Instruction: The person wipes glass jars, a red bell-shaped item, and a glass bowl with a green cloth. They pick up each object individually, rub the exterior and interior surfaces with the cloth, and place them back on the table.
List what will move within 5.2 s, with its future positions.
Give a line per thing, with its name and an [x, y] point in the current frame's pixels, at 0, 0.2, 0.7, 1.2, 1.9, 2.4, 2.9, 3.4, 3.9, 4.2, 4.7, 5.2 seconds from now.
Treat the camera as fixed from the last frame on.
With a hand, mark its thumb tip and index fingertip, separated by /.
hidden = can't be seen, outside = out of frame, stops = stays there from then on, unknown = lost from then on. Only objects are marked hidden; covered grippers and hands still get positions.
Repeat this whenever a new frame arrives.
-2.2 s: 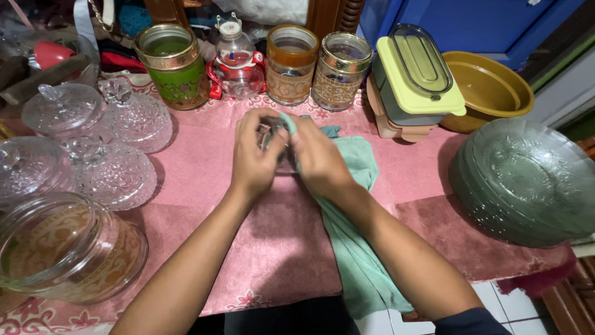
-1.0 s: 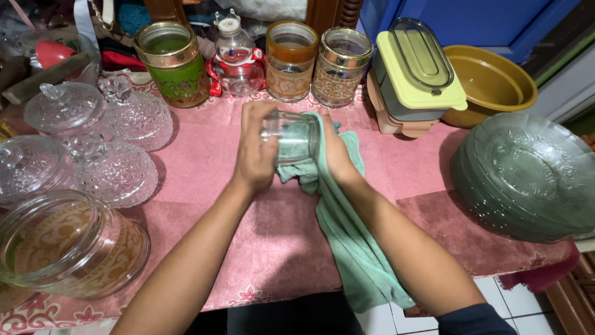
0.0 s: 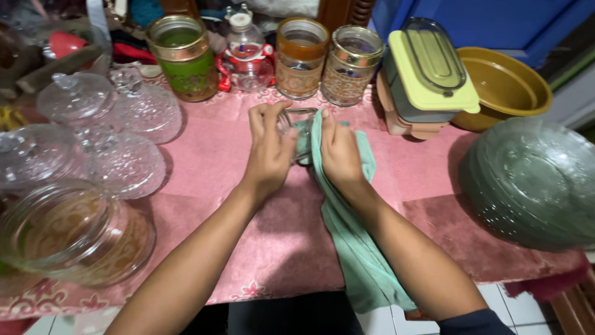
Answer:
small clear glass jar: [297, 135] [297, 135] [270, 107] [191, 72] [110, 34] [134, 70] [137, 70] [131, 66] stops
large light green cloth: [351, 228] [352, 226] [355, 222] [378, 220] [399, 175] stops
red bell-shaped ladle with wooden handle: [61, 58] [61, 58] [61, 58] [61, 58] [61, 58] [61, 58] [61, 58] [61, 58] [61, 49] [61, 49] [40, 17] outside
left hand: [294, 132]/[286, 102] [312, 155]/[276, 96] [291, 135]/[254, 76] unknown
right hand: [327, 113]/[320, 139] [323, 110]/[328, 117] [335, 105]/[342, 113] [353, 151]/[379, 131] [311, 115]/[323, 116] [310, 115]/[320, 114] [310, 116]/[318, 113] [309, 118]/[317, 114] [311, 120]/[315, 111] [312, 123]/[316, 112] [317, 124]/[325, 112] [331, 123]/[341, 121]

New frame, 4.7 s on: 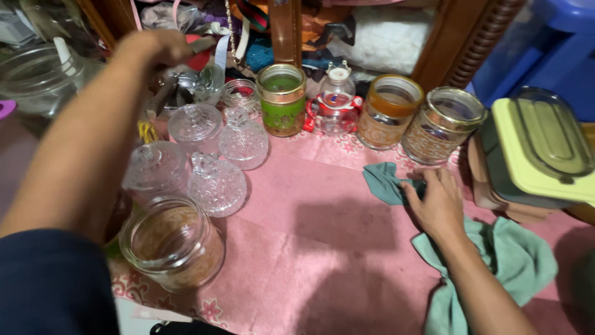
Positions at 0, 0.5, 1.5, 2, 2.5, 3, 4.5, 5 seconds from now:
small dark teal cloth: [388, 182] [390, 184] [414, 161] [435, 191] [433, 194] [432, 187] [410, 177] [422, 199]
red bell-shaped ladle with wooden handle: [191, 53] [304, 41] [371, 174] [401, 180] [386, 181] [383, 177] [368, 173] [393, 180]
left hand: [191, 56]/[186, 56] [300, 68]/[281, 24] [382, 187]/[376, 178] [395, 198]/[400, 175] [396, 206]/[400, 185] [391, 189]/[396, 176] [381, 181]/[382, 173] [400, 203]/[406, 168]
right hand: [403, 186]/[415, 175] [418, 186]/[428, 185] [397, 179]/[405, 167] [450, 178]/[434, 167] [420, 204]/[421, 182] [476, 176]/[459, 154] [415, 182]/[409, 184] [454, 175]/[436, 174]

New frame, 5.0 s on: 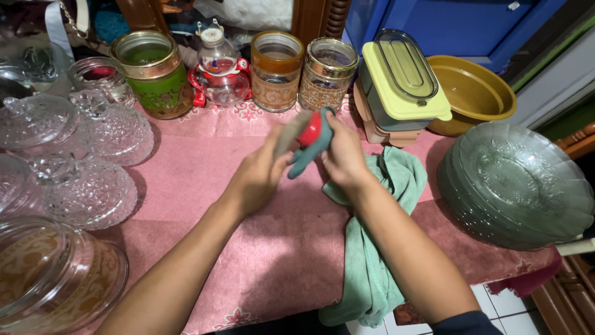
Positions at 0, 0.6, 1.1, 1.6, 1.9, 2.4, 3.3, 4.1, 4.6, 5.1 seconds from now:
small dark teal cloth: [314, 146] [293, 111] [302, 118] [329, 172] [322, 139] [316, 124] [308, 124] [314, 123] [339, 106] [320, 119]
red bell-shaped ladle with wooden handle: [293, 137] [269, 131] [282, 133] [309, 162] [296, 146] [283, 128] [278, 115] [312, 124] [308, 112] [315, 123]
left hand: [287, 155]/[284, 119] [269, 143]/[268, 127] [279, 152]/[273, 126] [292, 174]/[302, 146] [284, 160]/[286, 132] [278, 150]/[268, 121] [278, 149]/[272, 129] [298, 166]/[289, 158] [289, 157]/[282, 152] [304, 169]/[293, 156]
right hand: [332, 115]/[318, 119] [298, 137]/[293, 118] [306, 123]/[308, 106] [342, 153]/[312, 154] [312, 141]/[301, 133] [317, 120]/[310, 110] [343, 116]/[322, 93] [344, 103]/[329, 99] [355, 97]/[342, 83] [346, 102]/[344, 86]

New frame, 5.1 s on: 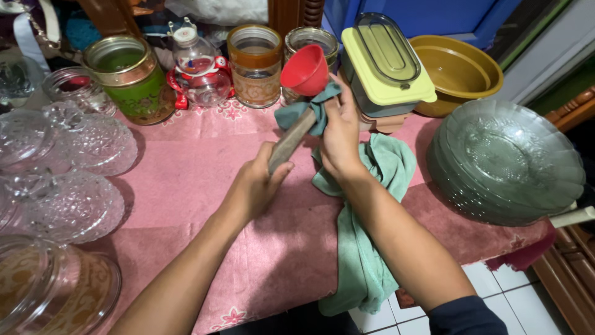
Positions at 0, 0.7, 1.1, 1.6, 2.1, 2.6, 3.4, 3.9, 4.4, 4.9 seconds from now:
small dark teal cloth: [305, 112] [310, 114] [276, 124] [320, 105] [277, 124] [325, 98] [287, 133] [270, 154] [312, 95] [282, 122]
red bell-shaped ladle with wooden handle: [299, 116] [302, 119] [291, 94] [316, 118] [297, 84] [330, 108] [289, 61] [210, 108] [270, 120] [265, 122]
left hand: [291, 165]/[279, 152] [302, 162]/[296, 148] [276, 147]/[270, 140] [292, 165]/[285, 163] [269, 151]/[275, 149] [300, 169]/[294, 174] [253, 148]/[247, 156] [227, 128]/[233, 118] [267, 155]/[262, 128] [271, 156]/[268, 136]
right hand: [330, 93]/[327, 77] [330, 96]/[314, 95] [288, 122]/[276, 128] [335, 91]/[318, 97] [271, 126]/[266, 121] [347, 82]/[321, 93] [274, 134]/[273, 133] [260, 155]/[277, 171] [314, 105]/[308, 134] [286, 137]/[282, 96]

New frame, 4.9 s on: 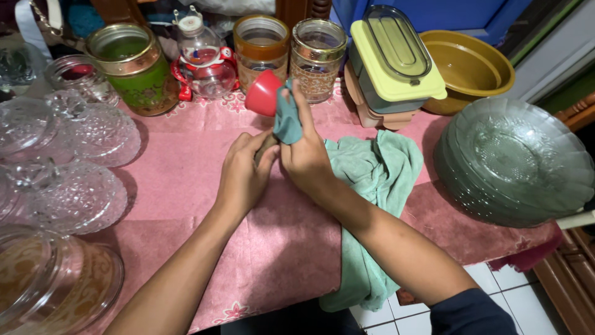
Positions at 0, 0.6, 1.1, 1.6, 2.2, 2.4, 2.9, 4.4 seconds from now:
large light green cloth: [370, 214] [370, 214] [365, 230] [344, 212] [316, 217] [320, 220] [335, 219] [343, 219]
small dark teal cloth: [287, 116] [288, 154] stops
red bell-shaped ladle with wooden handle: [270, 116] [260, 111] [262, 119] [273, 130] [246, 142] [260, 147] [262, 144] [281, 149]
left hand: [276, 151]/[273, 130] [260, 137]/[256, 124] [259, 139]/[253, 127] [257, 133]/[270, 128] [242, 123]/[260, 132] [260, 138]/[277, 146] [265, 139]/[269, 153] [269, 147]/[278, 159]
right hand: [291, 131]/[288, 90] [328, 145]/[336, 129] [382, 151]/[388, 147] [359, 54]/[351, 58] [281, 130]/[263, 113] [302, 119]/[295, 99] [290, 129]/[296, 92] [325, 104]/[311, 104]

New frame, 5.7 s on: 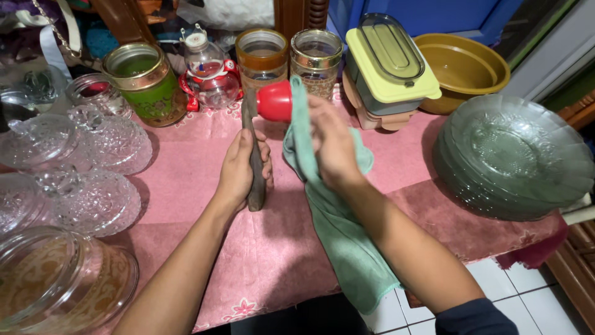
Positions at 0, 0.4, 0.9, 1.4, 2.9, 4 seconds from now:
red bell-shaped ladle with wooden handle: [258, 132] [258, 135] [284, 121] [249, 123] [274, 136] [296, 125]
left hand: [244, 129]/[263, 139] [248, 130]/[266, 145] [268, 146]/[251, 122] [235, 123]/[257, 129] [274, 155]/[247, 110] [296, 165]/[281, 132]
right hand: [326, 106]/[305, 95] [286, 129]/[286, 123] [339, 101]/[317, 106] [275, 173]/[270, 161] [319, 110]/[304, 109] [304, 118]/[294, 116]

